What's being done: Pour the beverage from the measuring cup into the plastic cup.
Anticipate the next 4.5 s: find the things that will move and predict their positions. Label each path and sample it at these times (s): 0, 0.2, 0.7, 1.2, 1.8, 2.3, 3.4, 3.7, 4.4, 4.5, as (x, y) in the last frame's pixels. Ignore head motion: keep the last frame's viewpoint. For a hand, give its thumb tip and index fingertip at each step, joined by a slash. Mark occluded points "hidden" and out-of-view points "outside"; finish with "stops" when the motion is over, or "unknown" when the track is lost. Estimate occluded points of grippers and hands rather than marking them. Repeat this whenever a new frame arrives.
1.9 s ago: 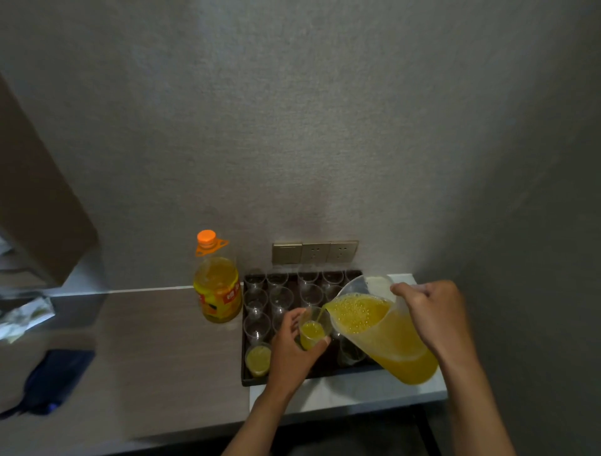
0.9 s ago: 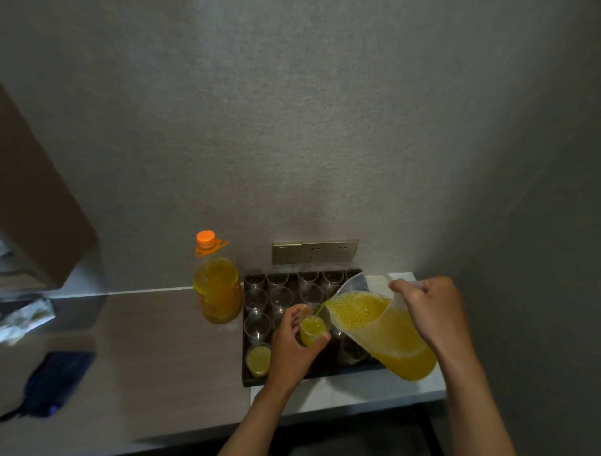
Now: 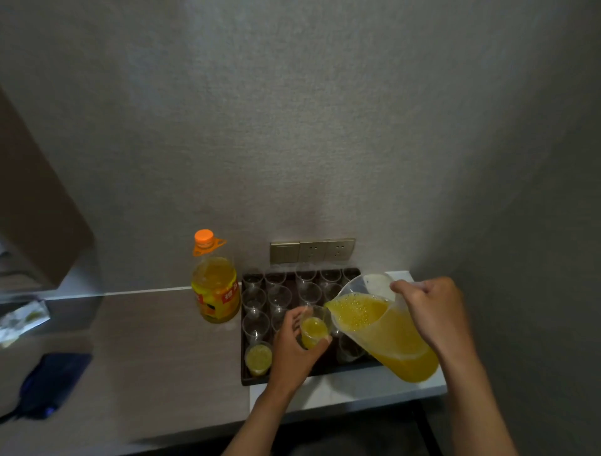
clear plastic measuring jug: (384, 329) (384, 329) (385, 328) (385, 327) (383, 324) (386, 327) (392, 337) (397, 338) (401, 329) (400, 323)
small clear plastic cup: (316, 326) (316, 326) (318, 325) (317, 325) (315, 324) (316, 325) (324, 331) (330, 329) (339, 325) (340, 324)
left hand: (331, 340)/(311, 310) (331, 339)/(311, 309) (334, 339)/(314, 307) (332, 339)/(312, 308) (330, 340)/(311, 308) (331, 340)/(311, 310) (340, 346)/(319, 315) (347, 343)/(326, 310) (355, 339)/(335, 309) (353, 339)/(334, 308)
right hand: (392, 281)/(409, 314) (393, 282)/(409, 314) (393, 282)/(409, 314) (393, 281)/(409, 312) (393, 280)/(415, 310) (393, 281)/(414, 311) (401, 291)/(432, 323) (405, 292)/(430, 326) (419, 293)/(439, 319) (422, 290)/(438, 315)

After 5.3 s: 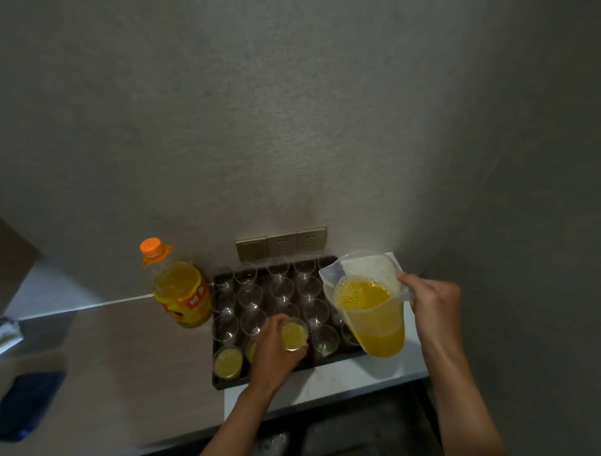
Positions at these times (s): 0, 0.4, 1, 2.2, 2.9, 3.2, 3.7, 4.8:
clear plastic measuring jug: (369, 306) (375, 300) (381, 299) (403, 294) (384, 296) (371, 298) (360, 316) (358, 327)
small clear plastic cup: (325, 340) (325, 340) (325, 340) (324, 341) (315, 312) (302, 301) (296, 307) (298, 318)
left hand: (308, 351)/(292, 322) (309, 356)/(295, 329) (304, 359)/(293, 335) (335, 356)/(327, 322) (331, 328)/(312, 293) (318, 314)/(288, 285) (314, 322)/(285, 290) (315, 334)/(290, 301)
right hand: (399, 272)/(409, 301) (408, 269)/(418, 297) (412, 267)/(424, 302) (435, 265)/(433, 295) (415, 263)/(419, 292) (398, 261)/(407, 290) (374, 270)/(393, 298) (363, 283)/(388, 308)

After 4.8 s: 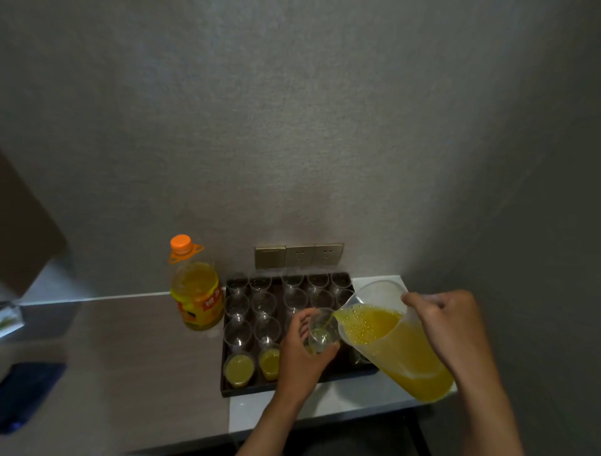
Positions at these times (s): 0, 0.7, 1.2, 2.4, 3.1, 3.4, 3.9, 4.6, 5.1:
clear plastic measuring jug: (394, 339) (395, 334) (387, 325) (393, 311) (400, 311) (401, 310) (401, 306) stops
right hand: (404, 297)/(423, 324) (402, 292)/(422, 319) (393, 284)/(426, 308) (392, 268)/(430, 287) (398, 265)/(437, 284) (400, 264)/(439, 283) (402, 261)/(443, 281) stops

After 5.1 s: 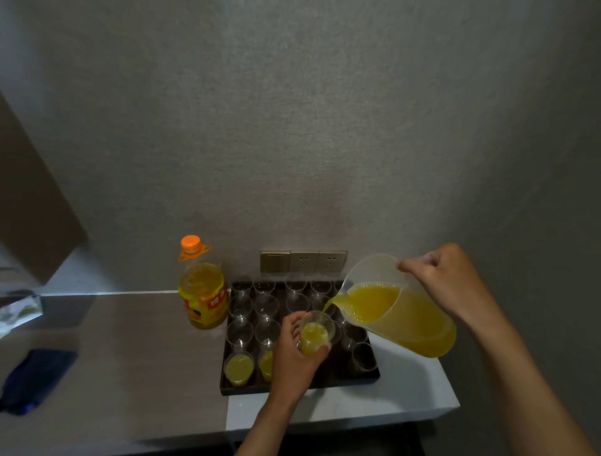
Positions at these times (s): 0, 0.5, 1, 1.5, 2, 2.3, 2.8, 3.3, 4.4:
small clear plastic cup: (316, 332) (316, 331) (317, 331) (315, 331) (316, 331) (316, 332) (318, 334) (321, 330) (337, 323)
left hand: (331, 349)/(310, 315) (331, 348)/(310, 314) (331, 348)/(310, 314) (332, 347)/(309, 314) (331, 348)/(309, 313) (331, 349)/(309, 315) (332, 350)/(311, 316) (336, 346)/(313, 312) (353, 338)/(332, 299)
right hand: (398, 264)/(435, 286) (399, 262)/(434, 282) (399, 262)/(437, 284) (396, 263)/(435, 284) (396, 266)/(431, 286) (396, 268)/(430, 284) (395, 271)/(431, 290) (396, 271)/(431, 291) (433, 281)/(444, 309)

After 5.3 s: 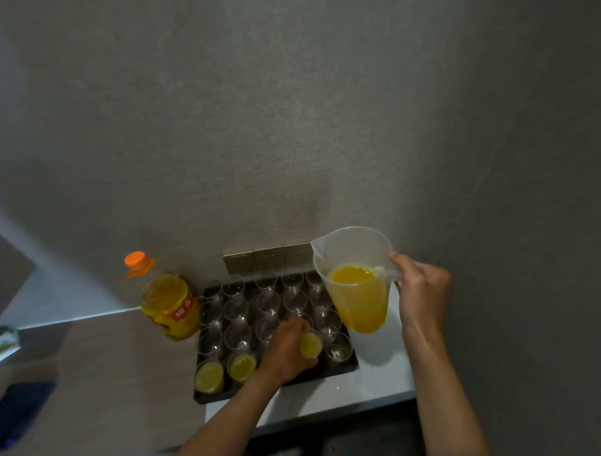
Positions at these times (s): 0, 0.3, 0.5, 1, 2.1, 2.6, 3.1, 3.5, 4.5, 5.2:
clear plastic measuring jug: (356, 279) (365, 276) (370, 276) (376, 278) (390, 280) (396, 280) (372, 286) (337, 287) (286, 309) (277, 323)
small clear plastic cup: (309, 344) (309, 349) (311, 352) (313, 356) hidden hidden (313, 351) stops
small clear plastic cup: (338, 348) (338, 348) (338, 348) (338, 348) (340, 347) (344, 341) (313, 312) (282, 307) (234, 320) (229, 338)
left hand: (317, 361)/(310, 328) (317, 365)/(314, 329) (317, 364)/(317, 332) (313, 369)/(320, 335) (336, 364)/(343, 325) (353, 359)/(347, 331) (330, 325)/(300, 293) (300, 317)/(272, 291) (250, 334)/(225, 304) (245, 349)/(220, 320)
right hand: (391, 251)/(391, 280) (400, 247)/(401, 280) (406, 250)/(406, 277) (412, 254)/(411, 280) (426, 257)/(424, 285) (431, 257)/(429, 280) (407, 255)/(408, 282) (356, 243)/(380, 275) (286, 253)/(310, 274) (271, 264)/(292, 286)

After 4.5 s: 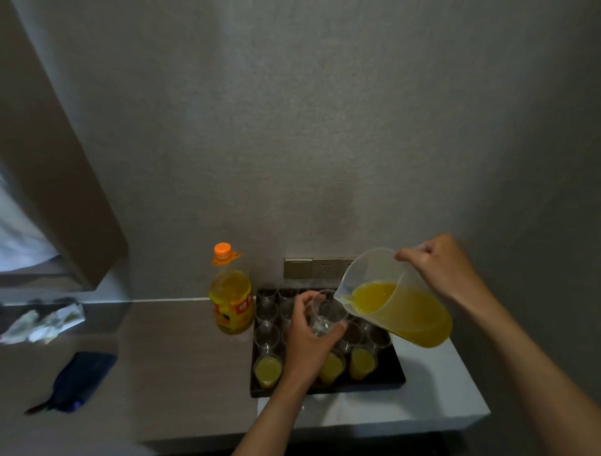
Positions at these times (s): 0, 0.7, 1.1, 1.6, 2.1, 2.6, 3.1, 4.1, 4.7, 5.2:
small clear plastic cup: (325, 311) (319, 327) (321, 328) (319, 326) (315, 324) (311, 325) (310, 327) (314, 327) (315, 323) (313, 322)
left hand: (345, 323)/(322, 294) (341, 336)/(319, 308) (339, 341)/(318, 312) (337, 338)/(315, 310) (330, 337)/(310, 311) (328, 337)/(307, 312) (327, 339)/(304, 313) (331, 338)/(309, 312) stops
right hand: (394, 253)/(426, 271) (385, 260)/(413, 278) (388, 256)/(417, 273) (387, 250)/(412, 267) (379, 250)/(410, 265) (377, 252)/(405, 267) (375, 250)/(403, 266) (377, 249)/(407, 262) (377, 245)/(407, 256) (376, 245)/(406, 257)

